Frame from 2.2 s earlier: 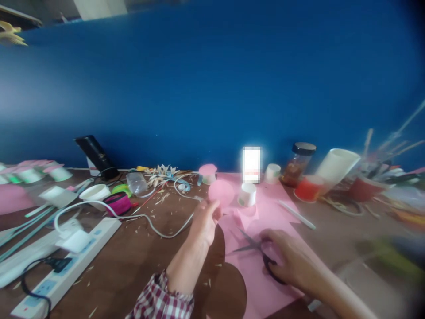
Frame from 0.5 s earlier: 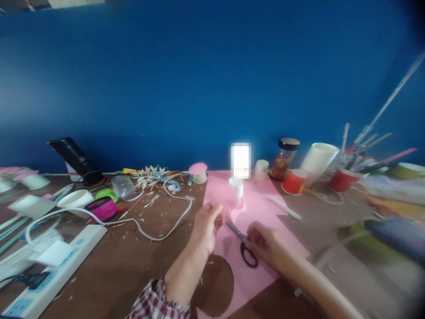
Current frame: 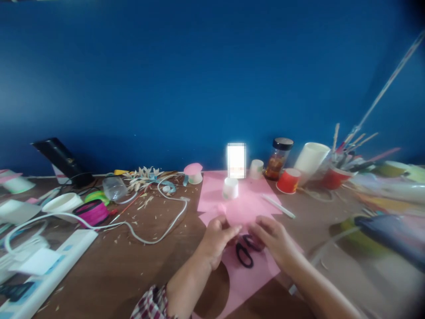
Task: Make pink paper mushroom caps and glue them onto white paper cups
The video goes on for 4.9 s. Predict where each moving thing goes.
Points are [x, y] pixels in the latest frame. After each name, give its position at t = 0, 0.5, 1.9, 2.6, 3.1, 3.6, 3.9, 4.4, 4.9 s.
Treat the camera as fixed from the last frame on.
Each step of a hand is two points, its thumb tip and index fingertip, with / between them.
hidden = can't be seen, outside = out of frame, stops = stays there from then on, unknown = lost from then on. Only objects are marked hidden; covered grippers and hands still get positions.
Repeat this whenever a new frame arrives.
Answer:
pink paper circle (mushroom cap): [240, 214] [240, 215] [241, 214] [243, 215] [244, 215] [244, 214] [240, 213] [234, 202] [205, 190]
left hand: [244, 224]/[242, 223] [246, 223]/[243, 220] [247, 226]/[241, 218] [246, 226]/[239, 214] [245, 226]/[237, 211] [245, 225]/[236, 211] [243, 223]/[236, 211] [229, 212]/[227, 215] [205, 199]/[200, 200]
right hand: [249, 221]/[257, 235] [247, 222]/[249, 229] [247, 222]/[248, 233] [245, 225]/[246, 232] [245, 225]/[246, 229] [249, 223]/[248, 231] [250, 220]/[249, 227] [249, 221]/[250, 229] [248, 249]/[248, 248]

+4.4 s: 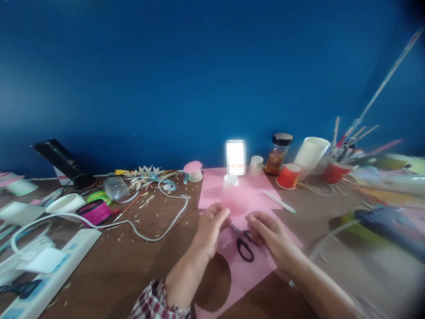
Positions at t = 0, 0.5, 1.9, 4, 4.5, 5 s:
pink paper circle (mushroom cap): [234, 198] [205, 187] [204, 190] [208, 190] [215, 186] [237, 214]
black-handled scissors: [242, 239] [241, 238] [262, 215] stops
pink paper sheet with round cutouts: [247, 267] [247, 267] [247, 267] hidden [240, 244] [244, 248]
small pink paper scrap: [223, 204] [223, 204] [226, 209] [295, 181] stops
left hand: [229, 208]/[227, 212] [204, 196]/[200, 197] [203, 196]/[201, 198] [207, 197]/[204, 199] [212, 195]/[210, 195] [234, 219]/[228, 223]
right hand: [248, 216]/[250, 225] [248, 244]/[248, 243] [232, 217]/[234, 208] unknown

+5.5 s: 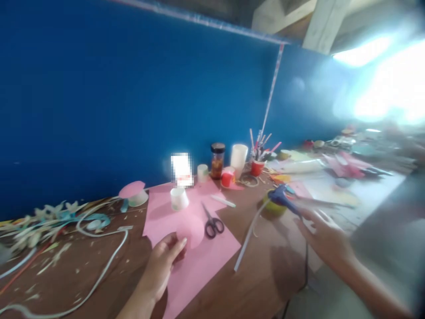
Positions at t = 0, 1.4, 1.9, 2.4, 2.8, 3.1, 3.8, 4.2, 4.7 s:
pink paper circle (mushroom cap): [190, 230] [190, 231] [188, 229] [173, 222] [170, 221] stops
blue hot glue gun: [282, 197] hidden [259, 193] [221, 203] [207, 228] [206, 228] [209, 231] [202, 241] [203, 241]
left hand: [189, 238]/[185, 242] [190, 238]/[185, 243] [188, 238]/[183, 240] [173, 231]/[170, 237] [166, 231]/[166, 241] [167, 231]/[167, 244] [168, 232]/[168, 243] [168, 231]/[168, 240] [167, 230]/[168, 239]

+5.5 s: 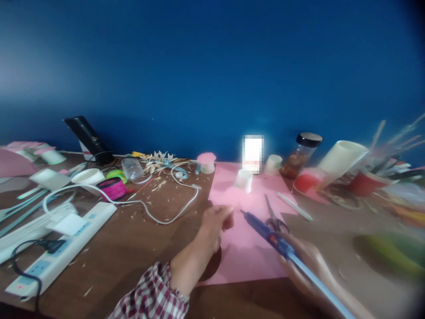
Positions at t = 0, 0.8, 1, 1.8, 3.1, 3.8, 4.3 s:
pink paper circle (mushroom cap): [236, 199] [238, 200] [240, 200] [245, 202] [251, 210] stops
blue hot glue gun: [274, 237] [300, 230] [347, 218] hidden outside stops
right hand: [281, 254]/[270, 237] [309, 246]/[304, 223] [373, 243]/[386, 228] unknown

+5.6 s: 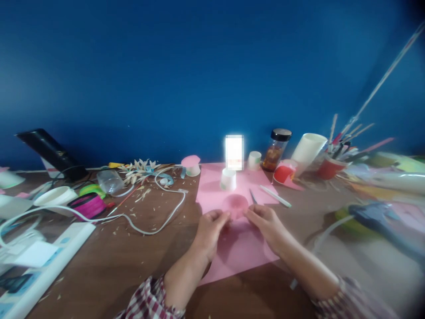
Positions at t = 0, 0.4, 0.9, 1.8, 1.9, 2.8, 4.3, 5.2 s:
pink paper circle (mushroom cap): [235, 206] [235, 207] [235, 206] [234, 212] [234, 214] [239, 219] [238, 216] [239, 214]

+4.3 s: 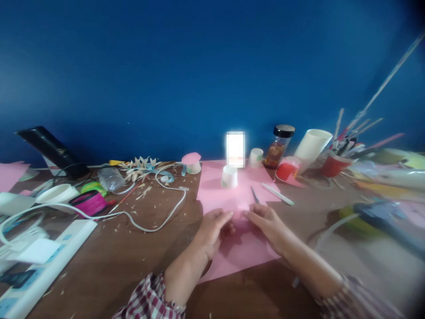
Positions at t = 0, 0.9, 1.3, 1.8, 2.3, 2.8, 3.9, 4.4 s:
pink paper circle (mushroom cap): [239, 214] [240, 212] [236, 204] [239, 209] [238, 214] [238, 216] [239, 222] [243, 217]
left hand: [235, 211]/[231, 218] [235, 211]/[231, 217] [231, 207]/[229, 214] [238, 214]/[239, 219] [237, 215]/[240, 221] [238, 215]/[241, 217] [233, 211]/[239, 215] [237, 212]/[236, 215]
right hand: [243, 210]/[251, 219] [242, 212]/[250, 219] [246, 206]/[247, 215] [247, 207]/[248, 211] [243, 211]/[244, 215] [243, 212]/[243, 213] [245, 212]/[242, 208] [248, 206]/[245, 202]

